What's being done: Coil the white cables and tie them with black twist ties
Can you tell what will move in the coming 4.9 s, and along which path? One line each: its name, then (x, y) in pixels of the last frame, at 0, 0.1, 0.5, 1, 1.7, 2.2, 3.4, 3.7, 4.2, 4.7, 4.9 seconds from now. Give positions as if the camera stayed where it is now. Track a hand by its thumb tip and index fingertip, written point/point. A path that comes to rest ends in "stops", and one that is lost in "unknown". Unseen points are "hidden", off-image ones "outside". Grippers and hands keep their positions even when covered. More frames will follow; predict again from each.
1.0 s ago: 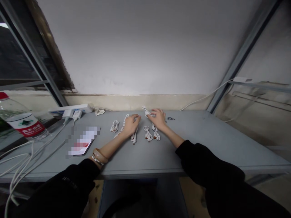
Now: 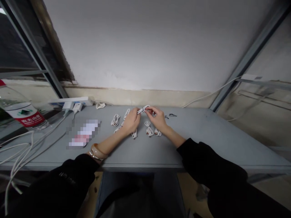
coiled white cable: (143, 110) (143, 111) (143, 112) (135, 109) (140, 112) (140, 111) (147, 113) (146, 113) hidden hidden hidden
coiled white cable: (155, 116) (155, 116) (155, 116) (155, 116) (155, 116) (155, 116) (156, 114) (158, 109) (147, 108) (146, 108) (144, 108)
black twist tie: (144, 109) (144, 111) (144, 112) (142, 112) (169, 108) hidden hidden hidden hidden hidden hidden
black twist tie: hidden hidden hidden hidden hidden hidden hidden (159, 109) (148, 110) (146, 110) (144, 110)
left hand: (140, 113)/(142, 113) (141, 112)/(142, 115) (143, 111)/(141, 118) (136, 109)/(133, 113) (140, 113)/(142, 114) (144, 115)/(141, 109) (150, 115)/(145, 108) (147, 113)/(146, 111) (149, 113)/(149, 109) (148, 113)/(148, 113) (146, 111)/(146, 112)
right hand: (145, 111)/(145, 111) (144, 111)/(144, 112) (144, 113)/(143, 114) (144, 114)/(141, 115) (173, 108)/(172, 108) (172, 113)/(175, 112) (155, 117)/(156, 118) (157, 110)/(157, 110) (147, 114)/(148, 109) (147, 116)/(148, 108) (146, 116)/(146, 106)

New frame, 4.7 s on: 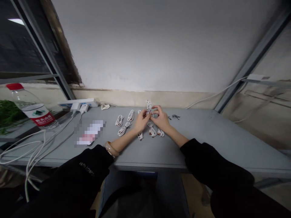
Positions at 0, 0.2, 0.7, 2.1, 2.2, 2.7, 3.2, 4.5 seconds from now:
coiled white cable: (149, 108) (146, 108) (149, 109) (143, 109) (143, 109) (149, 107) (159, 112) (160, 111)
right hand: (150, 116)/(151, 108) (149, 116)/(149, 106) (151, 112)/(149, 110) (175, 112)/(175, 113) (174, 113)/(175, 114) (163, 103)/(163, 104) (155, 105)/(159, 112) (158, 110)/(160, 112)

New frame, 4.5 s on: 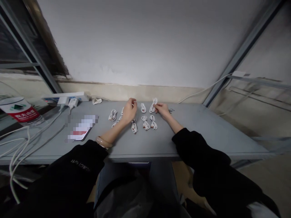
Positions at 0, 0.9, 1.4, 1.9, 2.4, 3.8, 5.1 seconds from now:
coiled white cable: (116, 123) (121, 118) (133, 108) (126, 103) (135, 105) (141, 106) (122, 103)
black twist tie: hidden hidden hidden (126, 103) (134, 106) (140, 107) (153, 96)
left hand: (136, 103)/(137, 101) (122, 122)/(118, 122) (133, 112)/(129, 116) (128, 104)/(128, 107) (136, 108)/(134, 108) (137, 110)/(137, 107) (124, 104)/(124, 107)
right hand: (152, 104)/(154, 106) (154, 107)/(151, 107) (159, 107)/(156, 107) (158, 108)/(162, 108) (151, 105)/(151, 102) (141, 107)/(143, 112) (155, 98)/(155, 104)

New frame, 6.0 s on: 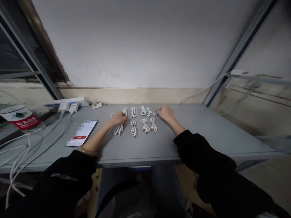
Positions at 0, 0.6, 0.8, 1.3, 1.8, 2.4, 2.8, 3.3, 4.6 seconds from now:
coiled white cable: (134, 128) (134, 128) (134, 128) (135, 129) (134, 121) (136, 119) (135, 117) (135, 116) (131, 120)
black twist tie: (134, 126) (134, 126) (134, 126) (134, 122) (134, 118) (136, 114) (137, 113) (137, 113) (158, 110)
left hand: (127, 118)/(125, 123) (129, 119)/(124, 122) (133, 118)/(126, 122) (137, 122)/(130, 125) (135, 112)/(131, 115) (137, 111)/(135, 112) (137, 110)/(138, 115) (138, 109)/(137, 114) (140, 114)/(133, 117)
right hand: (158, 110)/(159, 113) (157, 110)/(158, 114) (157, 110)/(158, 114) (155, 109)/(156, 114) (146, 108)/(149, 113) (137, 114)/(138, 118) (138, 113)/(138, 117) (138, 113)/(138, 117) (160, 107)/(159, 110)

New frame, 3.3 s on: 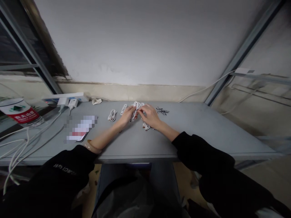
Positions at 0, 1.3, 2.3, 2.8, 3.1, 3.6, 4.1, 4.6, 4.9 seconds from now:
coiled white cable: (135, 113) (131, 117) (132, 126) stops
coiled white cable: (145, 125) (145, 125) (145, 125) (146, 124) (146, 124) (143, 116) (138, 110) (137, 108) (135, 110)
black twist tie: (136, 110) (158, 107) hidden hidden hidden hidden hidden hidden hidden
black twist tie: hidden hidden hidden (142, 117) (142, 117) (142, 113) (140, 112) (138, 110) (137, 109)
left hand: (138, 106)/(137, 111) (140, 111)/(133, 114) (137, 121)/(137, 117) (136, 121)/(137, 117) (136, 120)/(138, 117) (141, 113)/(140, 109) (142, 111)/(142, 112) (140, 112)/(139, 112) (138, 109)/(137, 112)
right hand: (138, 110)/(138, 114) (160, 105)/(160, 108) (148, 108)/(148, 109) (143, 117)/(146, 118) (144, 117)/(147, 120) (142, 108)/(145, 113) (139, 109)/(141, 113) (140, 109)/(138, 111) (139, 110)/(138, 111)

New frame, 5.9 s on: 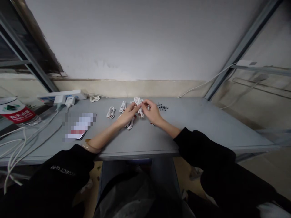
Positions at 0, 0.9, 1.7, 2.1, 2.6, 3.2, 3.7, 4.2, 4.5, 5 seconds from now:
coiled white cable: (139, 107) (139, 106) (137, 116) (138, 117) (140, 119) (141, 120) (144, 120) stops
coiled white cable: (153, 124) (153, 124) (153, 124) (153, 124) (153, 124) (154, 119) (155, 119) (152, 113) (145, 107) (138, 102)
black twist tie: (140, 107) (146, 104) (159, 105) hidden hidden hidden hidden hidden hidden hidden
black twist tie: hidden hidden hidden hidden hidden hidden hidden hidden (146, 109) (139, 105)
left hand: (142, 105)/(141, 108) (139, 108)/(139, 107) (140, 115)/(138, 112) (139, 114)/(138, 111) (140, 115)/(139, 111) (141, 115)/(141, 113) (142, 119)/(143, 114) (143, 115)/(143, 115) (146, 115)/(144, 117) (139, 107)/(138, 107)
right hand: (141, 104)/(141, 107) (146, 101)/(146, 104) (161, 104)/(162, 106) (160, 103)/(161, 104) (147, 107)/(153, 112) (148, 113)/(152, 115) (150, 112)/(153, 114) (149, 101)/(150, 104) (145, 99)/(145, 101) (140, 103)/(144, 108)

